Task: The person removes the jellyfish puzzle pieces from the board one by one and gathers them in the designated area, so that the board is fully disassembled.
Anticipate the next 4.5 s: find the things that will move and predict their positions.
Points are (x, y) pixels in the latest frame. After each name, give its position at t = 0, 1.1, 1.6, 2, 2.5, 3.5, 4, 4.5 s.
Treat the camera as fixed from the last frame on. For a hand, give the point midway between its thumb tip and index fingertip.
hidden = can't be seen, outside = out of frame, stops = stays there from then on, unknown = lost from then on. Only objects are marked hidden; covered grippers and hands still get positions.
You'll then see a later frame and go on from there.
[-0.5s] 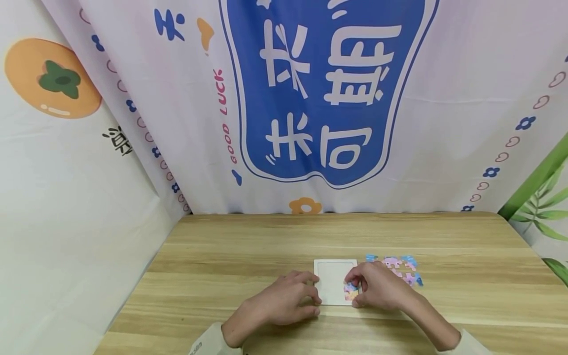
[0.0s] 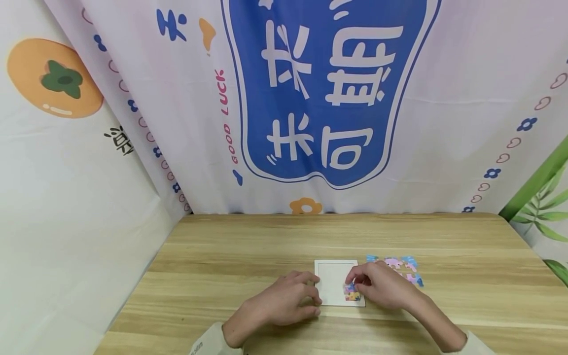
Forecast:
orange and purple jigsaw piece: (351, 293) (360, 295) (383, 298) (400, 299) (419, 300) (425, 298) stops
right hand: (343, 287) (351, 285) (373, 289) (388, 290) (405, 289) (411, 288) (412, 293) (413, 293)

